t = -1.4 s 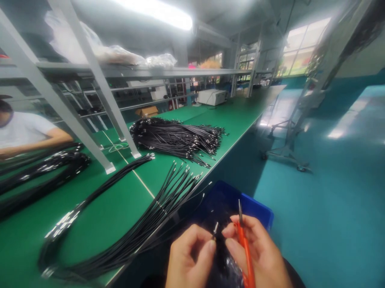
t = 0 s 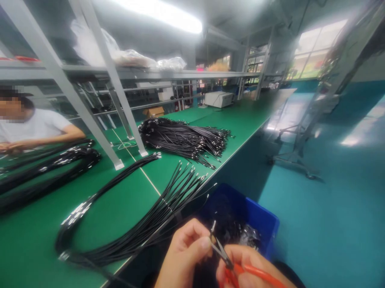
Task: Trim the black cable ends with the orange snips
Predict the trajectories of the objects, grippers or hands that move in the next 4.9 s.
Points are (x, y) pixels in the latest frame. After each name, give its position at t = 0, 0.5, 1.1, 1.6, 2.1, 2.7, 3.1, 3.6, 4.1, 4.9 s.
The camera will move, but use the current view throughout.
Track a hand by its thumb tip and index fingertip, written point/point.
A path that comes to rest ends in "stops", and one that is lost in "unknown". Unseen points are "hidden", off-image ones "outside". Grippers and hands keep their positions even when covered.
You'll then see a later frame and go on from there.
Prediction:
orange snips: hidden hidden (259, 242) (278, 239) (279, 239) (259, 239) (249, 241) (251, 259) (254, 277) (254, 279)
black cable with metal ends: (212, 234) (214, 238) (218, 236) (192, 255) (178, 226) (231, 240) (220, 232) (228, 238) (235, 254) (234, 256)
left hand: (237, 237)/(233, 247) (238, 242)/(235, 251) (241, 242)/(240, 249) (249, 266)/(247, 267) (200, 228)/(204, 232) (256, 244)/(253, 254) (249, 244)/(248, 248) (256, 245)/(258, 250) (263, 258)/(271, 271) (263, 256)/(267, 274)

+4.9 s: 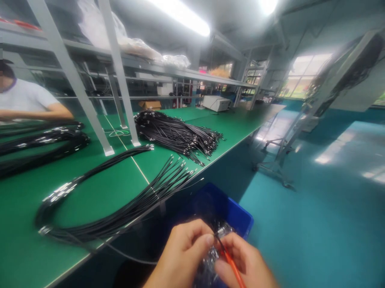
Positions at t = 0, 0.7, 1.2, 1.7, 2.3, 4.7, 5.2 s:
black cable with metal ends: (214, 236) (211, 233) (216, 238) (216, 240) (213, 237) (210, 240) (207, 239)
left hand: (239, 237)/(240, 251) (234, 232)/(234, 247) (238, 242)/(242, 253) (235, 244)/(243, 256) (237, 237)/(235, 255) (229, 242)/(239, 249) (228, 238)/(233, 253)

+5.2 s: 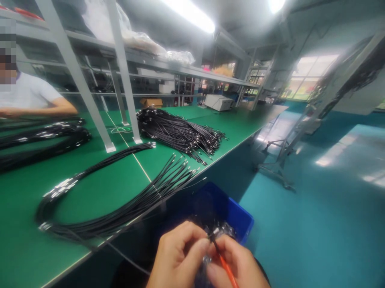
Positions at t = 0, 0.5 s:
left hand: (232, 238)/(236, 254) (230, 237)/(226, 252)

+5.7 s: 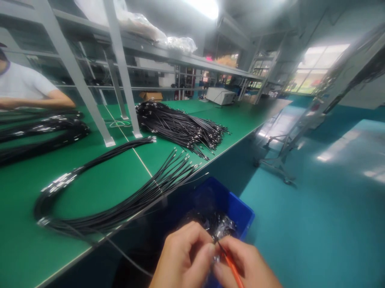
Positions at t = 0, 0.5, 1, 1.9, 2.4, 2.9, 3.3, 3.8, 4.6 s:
orange snips: hidden (245, 241) (239, 256) (252, 222) (246, 226) (232, 243) (229, 235) (225, 236) (230, 233)
black cable with metal ends: (215, 241) (210, 241) (215, 247) (198, 231) (204, 219) (200, 224) (202, 229) stops
left hand: (237, 244)/(239, 262) (239, 240)/(229, 256) (240, 248)/(232, 263) (226, 231)/(220, 245) (229, 226)/(231, 232) (228, 234)/(229, 237) (228, 239)/(232, 243) (229, 236)/(229, 242) (227, 236)/(226, 243)

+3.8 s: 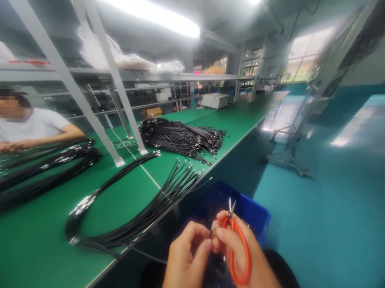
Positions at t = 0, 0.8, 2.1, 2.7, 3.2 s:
black cable with metal ends: (211, 234) (213, 234) (216, 233) (209, 229) (207, 226)
left hand: (238, 238)/(239, 244) (237, 239)/(238, 246) (241, 228)/(241, 236) (230, 220)/(232, 226) (221, 224)/(231, 217)
right hand: (242, 224)/(244, 220) (240, 222)/(245, 217) (240, 227)/(247, 227) (243, 227)/(250, 224) (242, 221)/(249, 218)

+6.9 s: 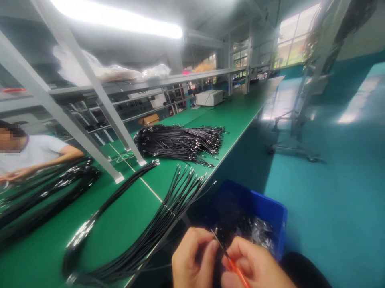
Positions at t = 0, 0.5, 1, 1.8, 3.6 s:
black cable with metal ends: (214, 236) (221, 242) (219, 244) (216, 242) (211, 244)
left hand: (237, 240)/(243, 245) (243, 246)/(248, 252) (244, 244)/(245, 254) (246, 247)/(243, 259) (235, 249)/(233, 253)

